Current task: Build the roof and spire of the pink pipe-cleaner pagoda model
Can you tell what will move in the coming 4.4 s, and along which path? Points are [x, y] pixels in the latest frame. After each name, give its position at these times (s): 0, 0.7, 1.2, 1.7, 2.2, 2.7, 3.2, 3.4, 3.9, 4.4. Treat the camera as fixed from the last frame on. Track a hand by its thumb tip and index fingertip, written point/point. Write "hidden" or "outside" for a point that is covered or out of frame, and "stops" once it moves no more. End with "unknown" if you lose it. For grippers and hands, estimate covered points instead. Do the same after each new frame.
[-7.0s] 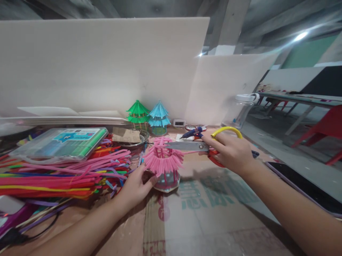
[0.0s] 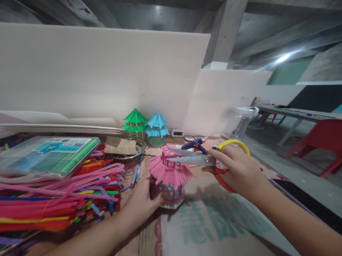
scissors with red and yellow handles: [214, 161] [215, 164] [217, 165] [223, 156] [218, 154] [217, 163] [206, 173] stops
left hand: [167, 189]/[164, 175] [167, 191]/[164, 182] [168, 193]/[166, 178] [169, 190]/[163, 175] [163, 188]/[164, 171] [160, 186]/[163, 171] stops
right hand: [207, 163]/[206, 154] [206, 165]/[207, 154] [207, 165]/[208, 153] [209, 159]/[211, 148] [209, 158]/[210, 149] [206, 164]/[207, 153] [204, 174]/[197, 165] [201, 162]/[197, 161] [185, 162]/[177, 162] [183, 164]/[174, 167]

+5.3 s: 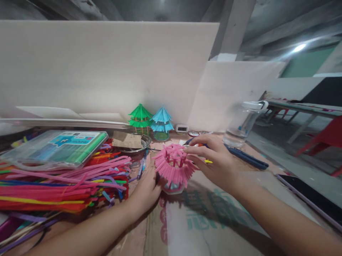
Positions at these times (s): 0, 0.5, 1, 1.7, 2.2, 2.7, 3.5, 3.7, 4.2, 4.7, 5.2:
blue hot glue gun: [192, 142] [192, 142] [192, 142] [192, 142] [192, 142] [192, 142] [198, 139] [200, 139] [220, 127] [233, 147] [218, 130]
left hand: [163, 178]/[169, 167] [164, 179]/[170, 168] [164, 179]/[170, 166] [163, 178]/[167, 172] [164, 179]/[168, 180] [163, 177]/[169, 169] [151, 201]/[164, 205] [158, 173]/[159, 180] [179, 146]/[183, 150] [179, 148]/[181, 154] [158, 133]/[158, 142]
right hand: [189, 153]/[184, 153] [188, 155]/[182, 159] [192, 155]/[179, 159] [190, 154]/[183, 155] [182, 158]/[185, 158] [212, 129]/[210, 137] [198, 145]/[198, 142] [199, 143]/[199, 141] [210, 134]/[207, 135] [222, 159]/[217, 162] [212, 134]/[209, 141]

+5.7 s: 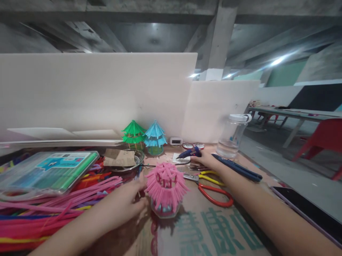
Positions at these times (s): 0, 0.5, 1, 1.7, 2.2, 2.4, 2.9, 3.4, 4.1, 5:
pink pipe-cleaner pagoda: [166, 188] [168, 190] [169, 194] [170, 194] [168, 185] [167, 183] [171, 191] [173, 193] [171, 194] [174, 194]
left hand: [144, 200]/[149, 199] [168, 211]/[166, 179] [162, 213]/[165, 190] [161, 212]/[163, 195] [160, 204]/[161, 196] [160, 203]/[162, 187] [165, 212]/[168, 192] [165, 212]/[166, 194] [164, 214]/[169, 194] [164, 214]/[166, 200]
right hand: [189, 158]/[192, 158] [200, 152]/[197, 151] [186, 186]/[179, 179] [187, 186]/[178, 186] [186, 177]/[185, 159] [186, 175]/[186, 158] [186, 177]/[183, 167] [187, 185]/[179, 186] [187, 183]/[181, 177] [186, 187]/[182, 191]

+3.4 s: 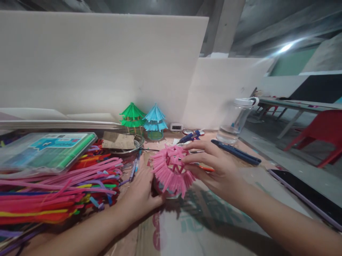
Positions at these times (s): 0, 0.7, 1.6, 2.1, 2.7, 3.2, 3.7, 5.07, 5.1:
blue hot glue gun: [190, 137] [190, 137] [190, 137] [190, 137] [191, 137] [192, 138] [201, 134] [234, 149] [233, 148]
left hand: [164, 190]/[165, 174] [163, 191]/[168, 174] [163, 191]/[165, 179] [166, 190]/[169, 172] [159, 150]/[160, 152] [175, 165]/[183, 149] [177, 160]/[181, 154] [181, 157]/[180, 150] [183, 158]/[180, 147]
right hand: [188, 162]/[181, 163] [189, 160]/[183, 155] [189, 163]/[184, 168] [198, 148]/[198, 149] [194, 143]/[198, 141] [192, 142]/[195, 136] [196, 140]/[197, 143] [222, 161]/[216, 163] [223, 160]/[215, 160]

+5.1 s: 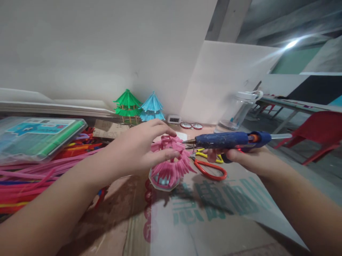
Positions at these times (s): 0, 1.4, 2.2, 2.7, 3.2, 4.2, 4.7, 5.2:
pink pipe-cleaner pagoda: [168, 164] [162, 165] [161, 165] [161, 165] [162, 165] [159, 166] stops
blue hot glue gun: [233, 142] [231, 139] [226, 131] [197, 124] [226, 130] [222, 148] [224, 144] [222, 143]
left hand: [179, 151]/[176, 139] [165, 148]/[167, 136] [151, 121]/[150, 126] [160, 131]/[161, 128] [171, 155]/[169, 140] [169, 153]/[165, 146] [166, 154]/[164, 140] [165, 155]/[163, 144]
right hand: [221, 154]/[212, 154] [222, 149]/[208, 150] [216, 138]/[207, 143] [189, 127]/[188, 131] [218, 139]/[204, 144] [211, 162]/[207, 165] [214, 156]/[205, 160] [214, 154]/[203, 157]

